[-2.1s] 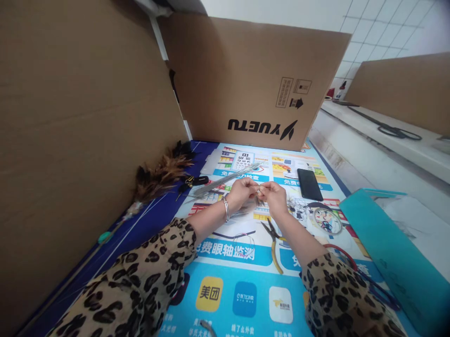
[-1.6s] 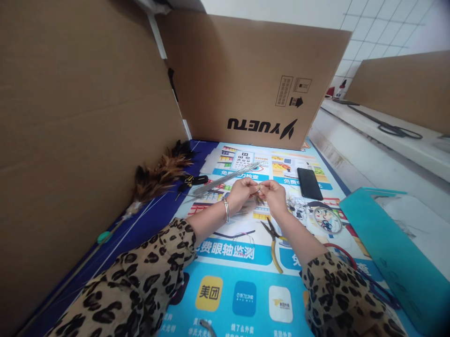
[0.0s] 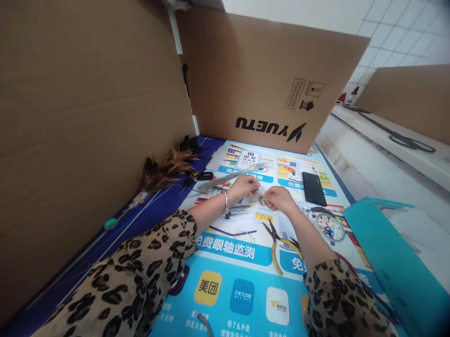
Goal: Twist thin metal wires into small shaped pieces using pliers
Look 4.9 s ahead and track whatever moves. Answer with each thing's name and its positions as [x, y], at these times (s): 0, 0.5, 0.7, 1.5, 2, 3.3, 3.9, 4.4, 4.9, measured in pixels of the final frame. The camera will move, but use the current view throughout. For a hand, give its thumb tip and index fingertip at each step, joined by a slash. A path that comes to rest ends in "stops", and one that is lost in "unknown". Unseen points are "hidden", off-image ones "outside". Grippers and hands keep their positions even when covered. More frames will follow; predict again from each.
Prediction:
small bunch of bent wire loops: [262, 200] [261, 200] [262, 200] [263, 200] [263, 201] [254, 204] [249, 205] stops
left hand: [261, 185]/[259, 187] [263, 182]/[262, 185] [257, 183]/[256, 187] [243, 216]/[244, 200] [237, 203]/[237, 205] [225, 197]/[224, 199] [228, 196]/[228, 196] [233, 198]/[234, 200] [235, 200]/[237, 203]
right hand: [264, 196]/[265, 198] [264, 197]/[265, 198] [265, 196]/[265, 198] [265, 193]/[266, 197] [265, 192]/[265, 197] [258, 200]/[258, 203] [252, 203]/[252, 204] stops

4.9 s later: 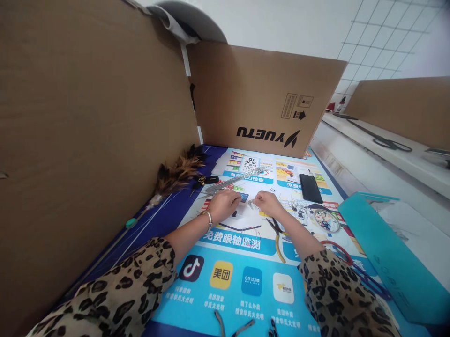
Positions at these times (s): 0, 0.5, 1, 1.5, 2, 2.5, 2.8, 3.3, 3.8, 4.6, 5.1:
yellow-handled pliers: [277, 229] [277, 229] [277, 229] [277, 229] [277, 229] [277, 229] [277, 229] [277, 229] [271, 219] [274, 217] [275, 213]
left hand: [240, 199]/[242, 201] [242, 202]/[245, 204] [251, 196]/[252, 195] [250, 192]/[251, 196] [247, 187]/[247, 193] [247, 188]/[247, 193] [248, 186]/[249, 192] [252, 193]/[253, 197] stops
right hand: [254, 200]/[257, 203] [254, 201]/[256, 204] [255, 199]/[256, 201] [256, 194]/[255, 196] [255, 195]/[252, 191] [254, 197]/[250, 193] [258, 192]/[252, 185] [288, 230]/[288, 231] [284, 220]/[282, 217] [275, 225]/[278, 215] [275, 219]/[278, 210]

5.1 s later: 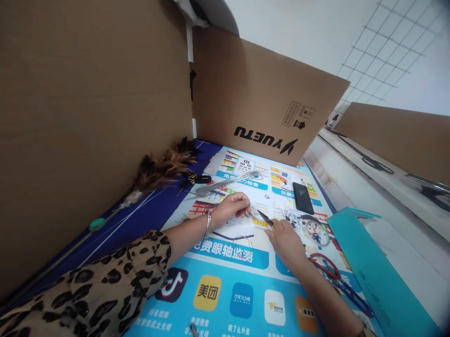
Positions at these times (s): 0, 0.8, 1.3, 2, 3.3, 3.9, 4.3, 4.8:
yellow-handled pliers: [269, 222] [267, 223] [268, 226] [264, 229] [258, 222] [265, 231] [268, 223] [269, 230]
small bunch of bent wire loops: [248, 213] [250, 216] [250, 217] [259, 224] [255, 217] [253, 211] stops
left hand: [250, 202]/[249, 207] [251, 207]/[252, 209] [250, 205]/[251, 208] [260, 214]/[260, 218] [259, 209]/[256, 215] [254, 202]/[254, 207] stops
right hand: [270, 229]/[273, 220] [269, 232]/[273, 220] [269, 233]/[273, 221] [267, 233]/[265, 229] [259, 224]/[257, 223] [269, 235]/[269, 229] [272, 228]/[267, 221] [269, 232]/[272, 230]

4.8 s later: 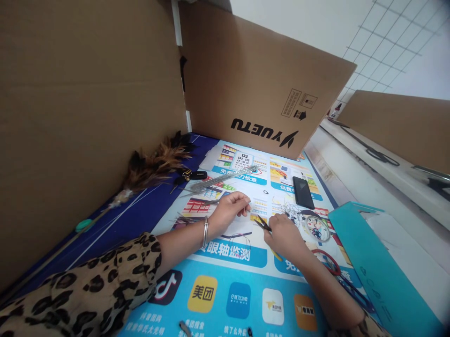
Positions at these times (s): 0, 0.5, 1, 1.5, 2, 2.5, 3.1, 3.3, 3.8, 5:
yellow-handled pliers: [267, 227] [276, 210] [264, 220] [268, 215] [264, 216] [263, 218] stops
small bunch of bent wire loops: [249, 209] [253, 209] [258, 213] [248, 207] [246, 209] [246, 211] stops
left hand: [249, 199]/[249, 204] [252, 201]/[252, 206] [258, 209]/[260, 213] [249, 199]/[250, 203] [247, 200]/[247, 203] [248, 203]/[247, 206] [249, 203]/[249, 206] stops
right hand: [268, 229]/[271, 227] [277, 213]/[276, 218] [270, 220]/[260, 224] [267, 227]/[267, 215] [273, 226]/[268, 214] [275, 226]/[266, 215] [275, 224]/[269, 216] [275, 224]/[269, 216] [274, 225]/[268, 217] [272, 227]/[266, 218]

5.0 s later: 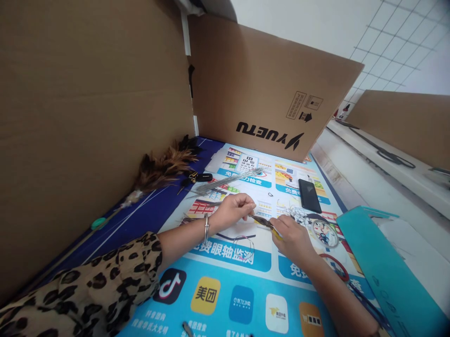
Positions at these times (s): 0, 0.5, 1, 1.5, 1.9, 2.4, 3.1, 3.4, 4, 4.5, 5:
left hand: [255, 205]/[254, 210] [257, 208]/[255, 213] [257, 211]/[257, 215] [257, 213]/[257, 218] [257, 213]/[257, 219] [255, 207]/[254, 211] [256, 207]/[255, 211] [256, 206]/[253, 211] [256, 209]/[252, 214] stops

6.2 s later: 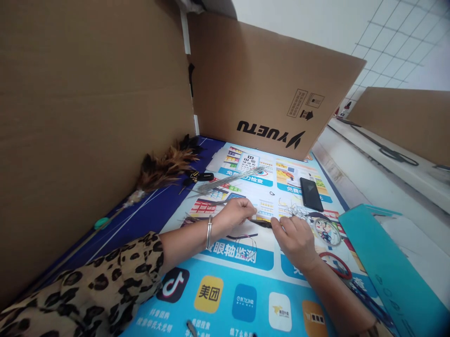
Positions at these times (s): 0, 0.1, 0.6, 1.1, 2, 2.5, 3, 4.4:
small bunch of bent wire loops: [252, 218] [252, 218] [253, 216] [254, 218] [257, 220] [261, 212] [260, 213] [260, 218]
left hand: [257, 210]/[252, 215] [257, 210]/[253, 214] [258, 208]/[254, 213] [259, 210]/[258, 214] [260, 216]/[262, 219] [259, 209]/[264, 209] [261, 214]/[263, 212] [262, 214]/[266, 218]
right hand: [277, 228]/[273, 221] [277, 228]/[273, 221] [277, 228]/[272, 222] [273, 231]/[272, 224] [271, 234]/[270, 230] [274, 228]/[273, 224] [274, 229]/[272, 228] [273, 229]/[271, 222]

